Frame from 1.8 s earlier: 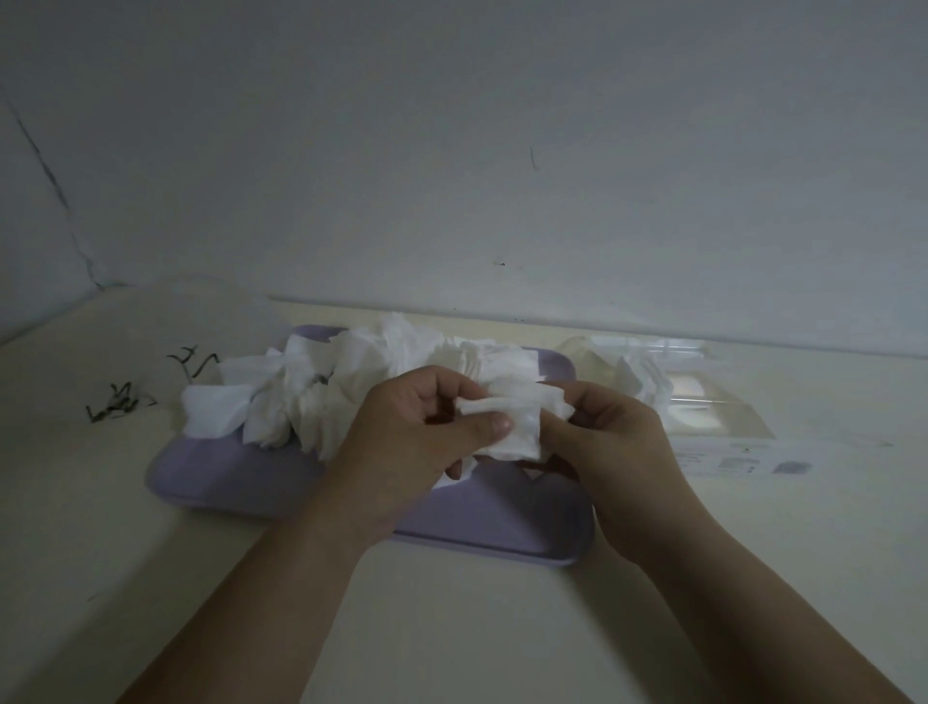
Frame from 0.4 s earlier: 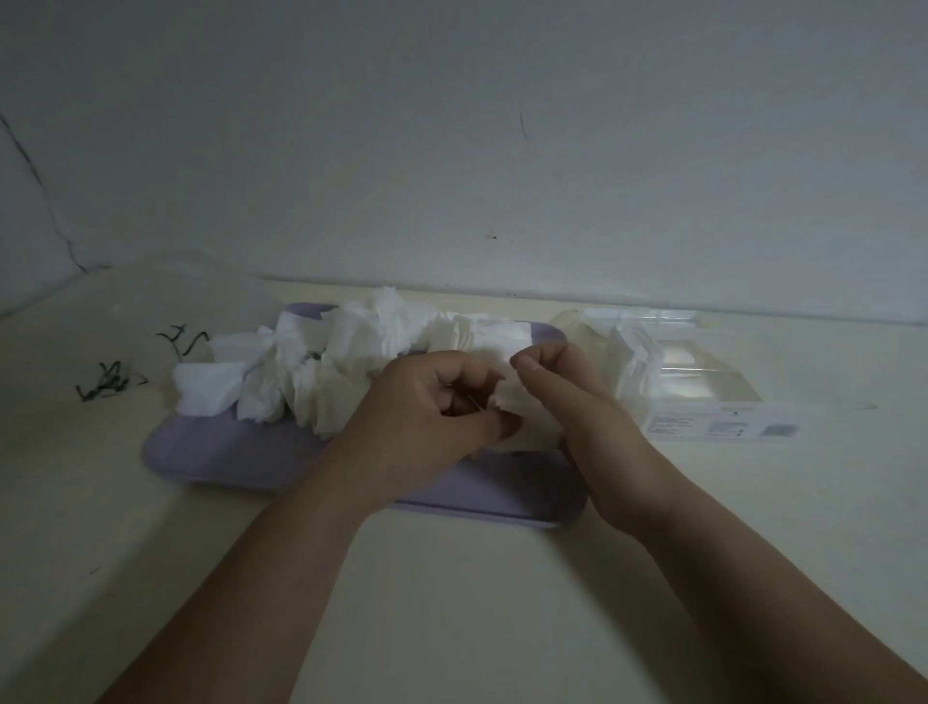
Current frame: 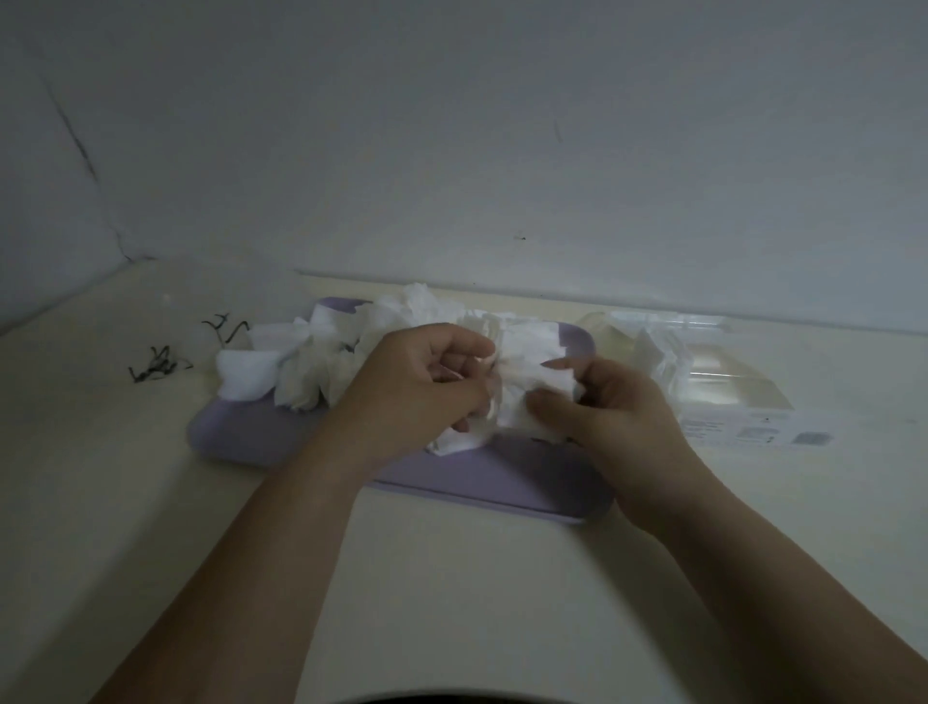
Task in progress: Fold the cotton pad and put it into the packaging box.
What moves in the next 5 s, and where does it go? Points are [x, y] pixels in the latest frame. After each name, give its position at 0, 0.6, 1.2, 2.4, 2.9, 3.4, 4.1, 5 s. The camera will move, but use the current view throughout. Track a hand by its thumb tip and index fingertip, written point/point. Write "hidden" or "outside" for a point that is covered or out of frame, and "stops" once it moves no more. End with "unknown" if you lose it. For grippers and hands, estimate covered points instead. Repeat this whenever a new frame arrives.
stack of white cotton pads: [534, 396] [571, 362] [562, 374] [539, 390] [553, 383] [552, 384] [549, 381] [604, 351]
white cotton pad: [458, 438] [458, 438] [458, 438] [458, 438] [485, 451] [508, 480] [535, 391] hidden
left hand: [481, 389]/[489, 358] [481, 415]/[457, 399] [475, 344]/[503, 333] [503, 370]/[498, 374] [485, 441]/[460, 434] [510, 489]/[491, 459] [519, 375]/[518, 367] [562, 346]/[566, 354]
right hand: [533, 399]/[532, 380] [573, 367]/[590, 351] [554, 369]/[567, 359] [524, 385]/[520, 365] [565, 377]/[553, 349] [552, 382]/[563, 348] [559, 379]/[542, 365] [596, 329]/[608, 313]

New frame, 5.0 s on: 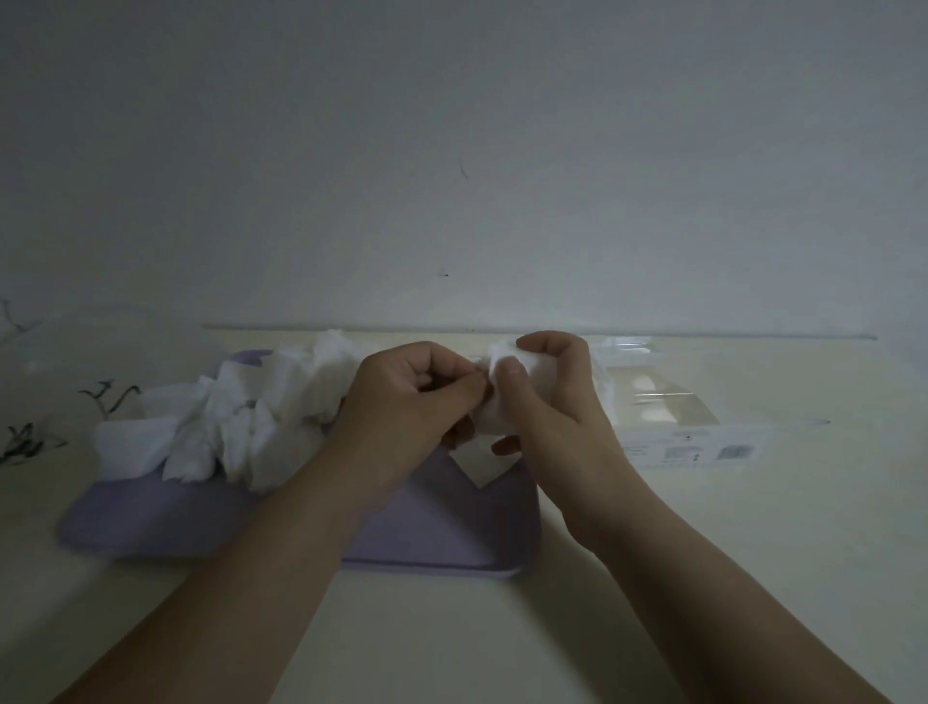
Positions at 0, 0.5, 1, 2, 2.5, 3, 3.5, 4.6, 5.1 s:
stack of white cotton pads: [515, 383] [516, 391] [487, 401] [496, 399] [486, 406] [494, 401] [456, 416] [453, 426] [495, 398]
white cotton pad: [483, 462] [496, 459] [439, 450] hidden hidden hidden hidden hidden hidden
white cotton pad: hidden hidden hidden hidden [394, 486] [394, 486] [394, 486] [436, 432] hidden
left hand: [476, 381]/[478, 390] [502, 463]/[464, 460] [442, 451]/[438, 442] [389, 393]/[360, 365] [413, 410]/[396, 392] [390, 381]/[392, 357] [434, 414]/[426, 408] [434, 419]/[418, 403] [497, 547]/[473, 518]
right hand: [501, 362]/[514, 344] [517, 407]/[520, 360] [482, 417]/[494, 368] [497, 404]/[505, 373] [485, 409]/[492, 371] [498, 404]/[497, 377] [467, 409]/[446, 400] [463, 429]/[444, 405] [498, 397]/[507, 375]

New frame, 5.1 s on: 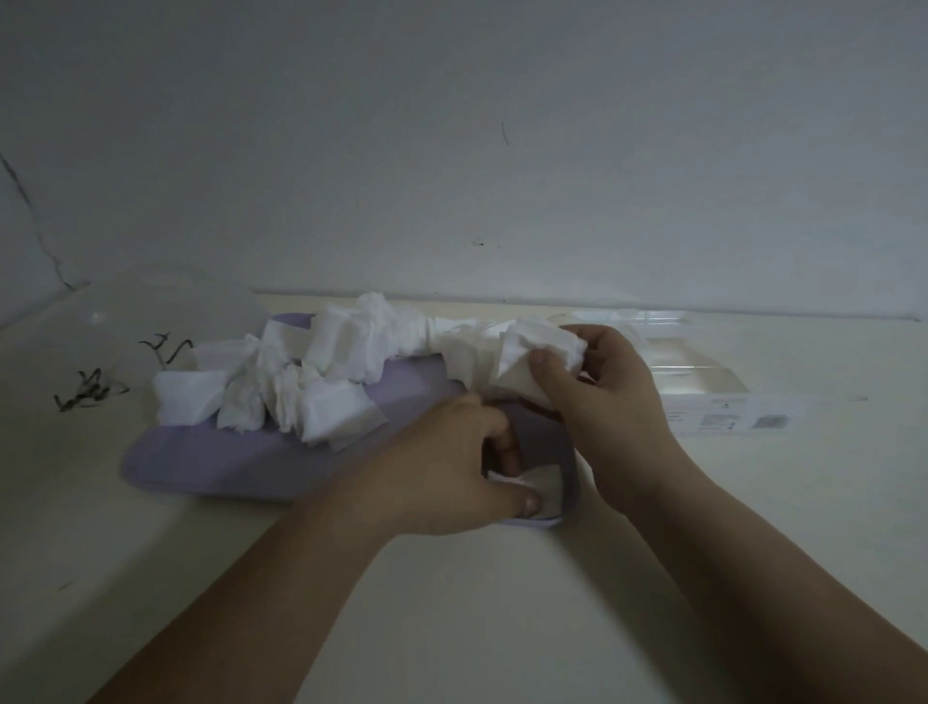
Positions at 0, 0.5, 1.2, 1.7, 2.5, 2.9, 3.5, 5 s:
stack of white cotton pads: [536, 360] [504, 388] [597, 312] [598, 324] [757, 321] [690, 352] [662, 356] [663, 359]
white cotton pad: [531, 492] [483, 396] hidden hidden hidden hidden hidden hidden
left hand: [537, 499]/[513, 472] [492, 406]/[471, 367] [600, 349]/[559, 253] [591, 363]/[583, 319] [665, 374]/[627, 308] [678, 379]/[626, 316] [658, 367]/[629, 345] [477, 404]/[463, 370]
right hand: [540, 359]/[548, 339] [502, 400]/[495, 371] [597, 305]/[589, 283] [578, 300]/[605, 272] [740, 317]/[763, 345] [662, 350]/[702, 365] [666, 360]/[692, 384] [511, 384]/[527, 388]

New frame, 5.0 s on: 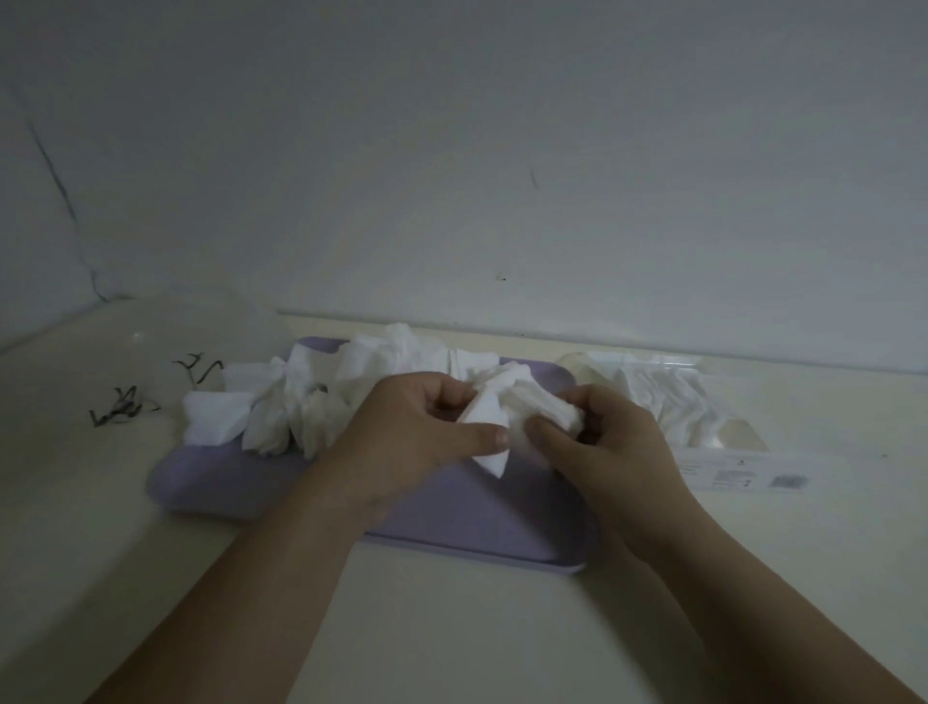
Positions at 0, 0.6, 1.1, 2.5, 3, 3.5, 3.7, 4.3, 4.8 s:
stack of white cotton pads: [531, 409] [527, 430] [519, 439] [530, 414] [520, 419] [538, 417] [550, 409] [549, 411] [540, 422]
left hand: [502, 443]/[487, 407] [510, 440]/[519, 411] [510, 450]/[501, 404] [500, 438]/[509, 388] [507, 434]/[490, 400] [523, 468]/[546, 425] [473, 416]/[481, 389] [470, 418]/[446, 428] [513, 469]/[510, 431]
right hand: [535, 424]/[551, 429] [530, 423]/[540, 440] [535, 403]/[527, 450] [531, 421]/[535, 407] [556, 393]/[536, 413] [519, 427]/[540, 381] [539, 413]/[555, 384] [541, 416]/[561, 389] [521, 444]/[545, 394]

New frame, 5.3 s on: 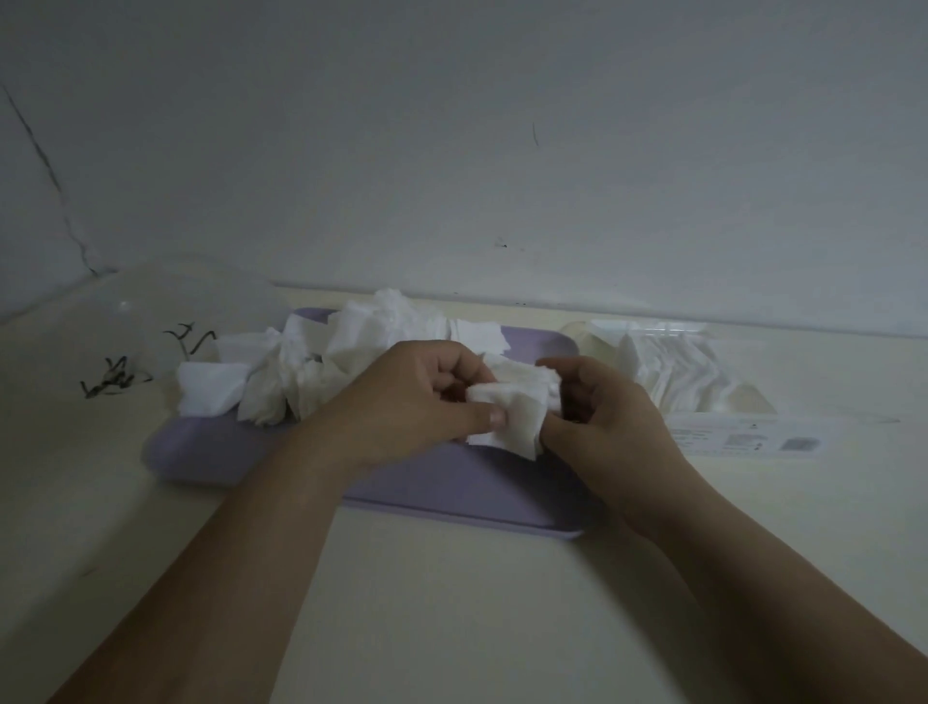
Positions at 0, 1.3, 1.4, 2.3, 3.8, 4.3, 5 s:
stack of white cotton pads: [519, 405] [788, 337] [782, 342] [753, 354] [756, 377] stops
stack of white cotton pads: [495, 373] [495, 373] [495, 373] [495, 373] [497, 403] [522, 381] [533, 388]
left hand: [500, 419]/[495, 398] [693, 380]/[690, 333] [687, 387]/[694, 343] [676, 382]/[677, 353] [467, 432]/[474, 421] [419, 424]/[417, 372] [474, 364]/[493, 346]
right hand: [526, 415]/[530, 372] [758, 349]/[779, 331] [759, 354]/[783, 340] [755, 382]/[737, 327] [489, 417]/[506, 418] [507, 387]/[517, 406] [522, 379]/[523, 393]

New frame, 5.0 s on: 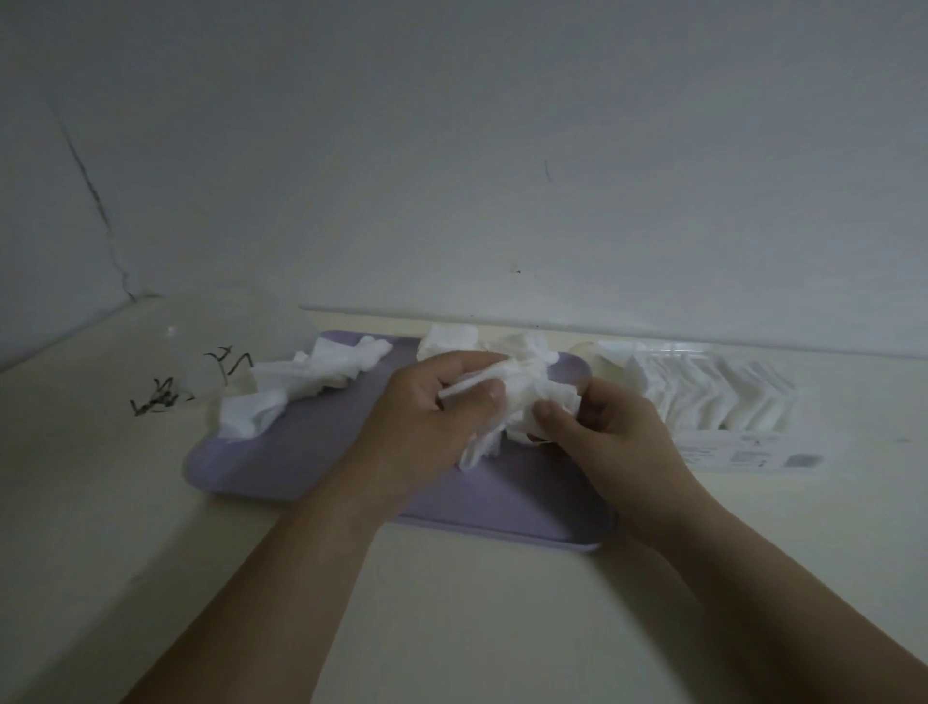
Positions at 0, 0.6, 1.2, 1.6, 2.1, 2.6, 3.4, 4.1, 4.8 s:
stack of white cotton pads: [548, 408] [524, 428] [545, 420] [537, 417] [546, 436] [545, 419] [546, 417] [522, 415] [548, 412]
left hand: [494, 385]/[513, 368] [541, 427]/[494, 401] [534, 410]/[512, 414] [519, 397]/[497, 403] [454, 409]/[470, 390] [522, 432]/[513, 428] [476, 381]/[470, 375] [520, 422]/[502, 395] [534, 454]/[549, 386]
right hand: [539, 399]/[539, 413] [548, 407]/[527, 432] [561, 392]/[542, 420] [550, 388]/[530, 416] [528, 450]/[527, 411] [544, 433]/[523, 415] [548, 416]/[556, 395] [556, 407]/[529, 396] [514, 429]/[533, 381]

